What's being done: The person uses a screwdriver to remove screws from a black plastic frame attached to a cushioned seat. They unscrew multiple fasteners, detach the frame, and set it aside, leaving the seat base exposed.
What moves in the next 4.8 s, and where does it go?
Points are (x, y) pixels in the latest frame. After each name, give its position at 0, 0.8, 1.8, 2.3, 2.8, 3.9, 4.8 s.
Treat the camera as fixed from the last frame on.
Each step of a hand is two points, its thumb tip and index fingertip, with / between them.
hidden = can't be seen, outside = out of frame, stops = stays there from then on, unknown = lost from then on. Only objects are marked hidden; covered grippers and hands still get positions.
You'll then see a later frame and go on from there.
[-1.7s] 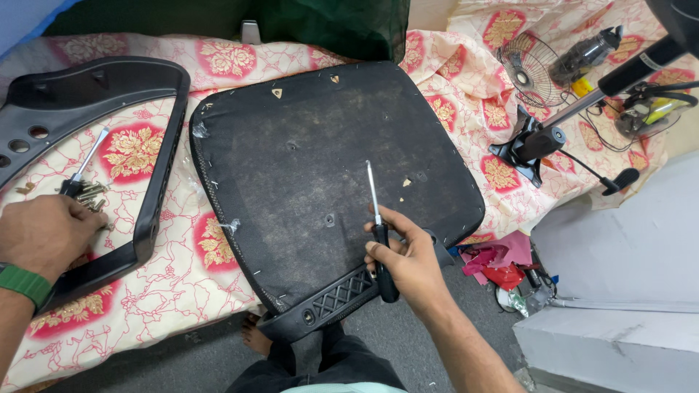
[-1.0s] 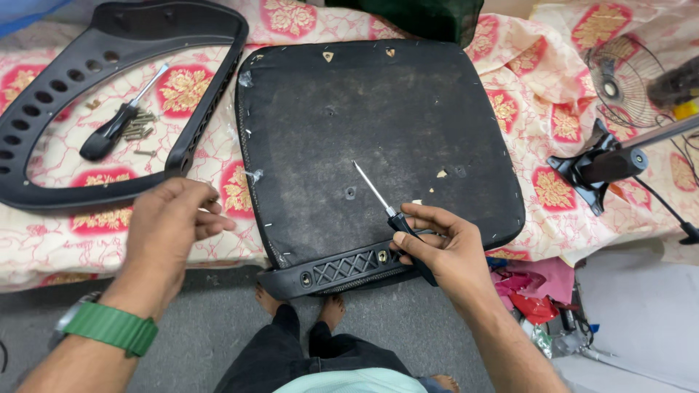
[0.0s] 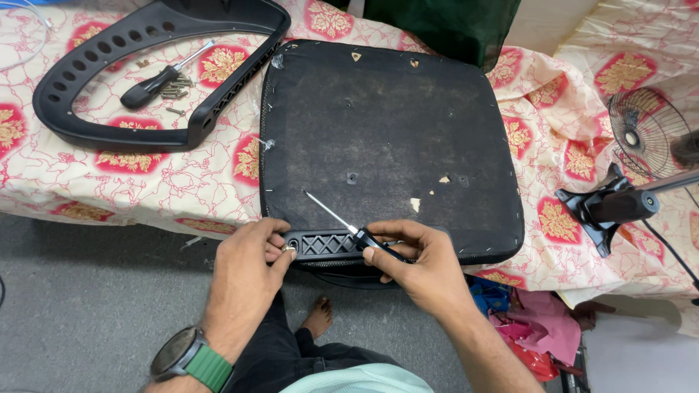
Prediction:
black-handled Phillips screwdriver: (360, 236) (364, 240) (366, 239) (360, 234) (376, 205) (317, 219) (295, 218)
black plastic armrest frame: (341, 247) (344, 245) (345, 247) (344, 243) (357, 242) stops
brass screw: (288, 249) (293, 245) (291, 246) (292, 244) (293, 242) (290, 243) (274, 248)
right hand: (367, 252)/(367, 230) (370, 259)/(371, 235) (372, 257)/(374, 233) (370, 260)/(370, 231) (384, 211)/(401, 171) (313, 230)/(321, 179) (309, 232)/(272, 185)

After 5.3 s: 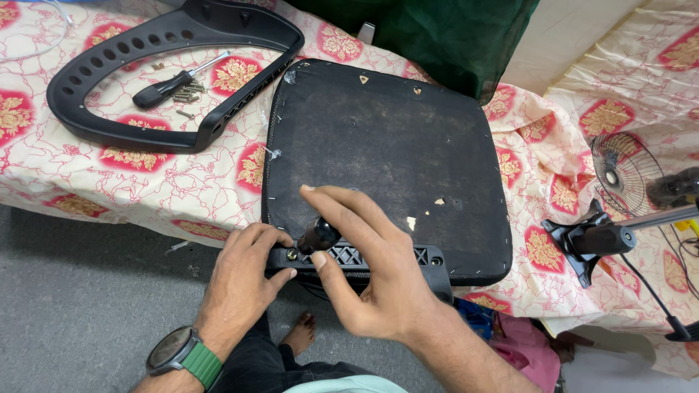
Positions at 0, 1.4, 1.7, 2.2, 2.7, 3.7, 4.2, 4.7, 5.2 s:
black-handled Phillips screwdriver: (315, 239) (311, 233) (319, 225) (316, 242) (314, 249) (315, 246) (303, 248) (306, 246) (297, 240)
brass screw: (292, 255) (293, 257) (296, 258) (298, 257) (295, 257) (289, 257) (286, 257) (285, 256) (265, 246)
right hand: (320, 257)/(313, 198) (302, 243)/(298, 183) (307, 237)/(314, 172) (311, 256)/(298, 202) (296, 261)/(281, 208) (299, 260)/(294, 210) (300, 265)/(293, 208) (301, 262)/(304, 203) (295, 252)/(311, 195)

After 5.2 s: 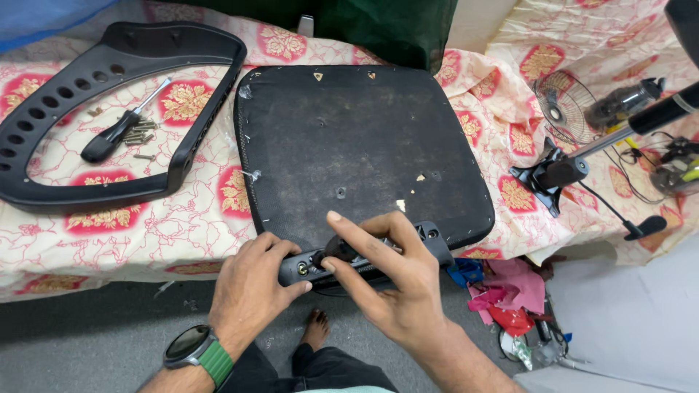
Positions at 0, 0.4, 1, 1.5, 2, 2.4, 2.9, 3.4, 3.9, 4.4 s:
black-handled Phillips screwdriver: (330, 254) (306, 248) (296, 241) (291, 244) (299, 251) (298, 243) (289, 241) (291, 253) (291, 242) (291, 246)
black plastic armrest frame: (360, 260) (351, 244) (346, 244) (349, 242) (348, 242) (345, 243) (346, 248) (342, 246) stops
brass screw: (303, 269) (274, 251) (265, 242) (267, 240) (270, 246) (264, 242) (253, 242) (251, 244) stops
left hand: (308, 288)/(297, 247) (297, 283)/(291, 243) (290, 282)/(286, 242) (293, 284)/(283, 246) (292, 285)/(283, 244) (291, 277)/(276, 234) (269, 257)/(262, 250) (273, 253)/(261, 249) (275, 256)/(258, 246) (275, 256)/(250, 245)
right hand: (329, 264)/(331, 210) (305, 256)/(322, 215) (307, 264)/(310, 216) (289, 261)/(302, 208) (284, 255)/(298, 210) (303, 261)/(318, 200) (303, 261)/(299, 212) (270, 245)/(295, 232) (274, 255)/(307, 239) (299, 266)/(298, 229)

